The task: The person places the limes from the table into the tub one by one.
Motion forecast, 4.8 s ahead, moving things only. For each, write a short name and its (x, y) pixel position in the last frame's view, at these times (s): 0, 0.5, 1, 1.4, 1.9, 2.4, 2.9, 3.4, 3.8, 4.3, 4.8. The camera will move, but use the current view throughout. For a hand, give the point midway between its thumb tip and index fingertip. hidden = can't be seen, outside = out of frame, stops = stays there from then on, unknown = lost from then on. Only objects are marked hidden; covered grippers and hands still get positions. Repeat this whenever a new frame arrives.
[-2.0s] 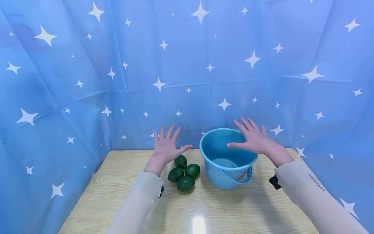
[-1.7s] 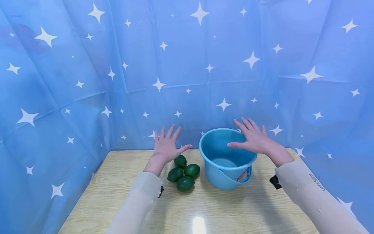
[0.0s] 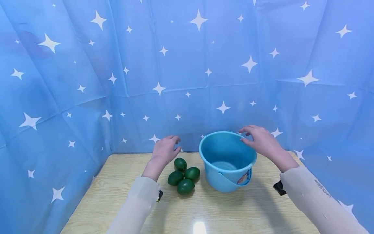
left hand: (186, 145) (184, 147) (181, 150) (179, 154) (179, 158) (178, 160) (178, 162) (178, 165) (178, 166) (178, 169) (179, 170)
right hand: (245, 137) (246, 138) (245, 140) (245, 142) (244, 143) (241, 145) (239, 146) stops

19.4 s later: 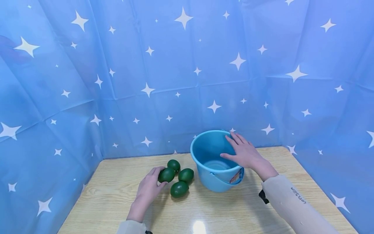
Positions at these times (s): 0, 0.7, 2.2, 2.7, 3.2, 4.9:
green lime: (166, 175) (167, 175) (169, 173) (169, 172) (169, 172) (170, 169)
left hand: (170, 175) (171, 175) (172, 173) (173, 172) (173, 171) (174, 169)

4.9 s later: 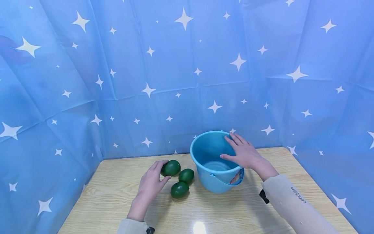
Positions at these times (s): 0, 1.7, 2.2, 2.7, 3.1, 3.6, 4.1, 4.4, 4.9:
green lime: (171, 169) (170, 167) (171, 166) (171, 166) (172, 166) (172, 165) (173, 164) stops

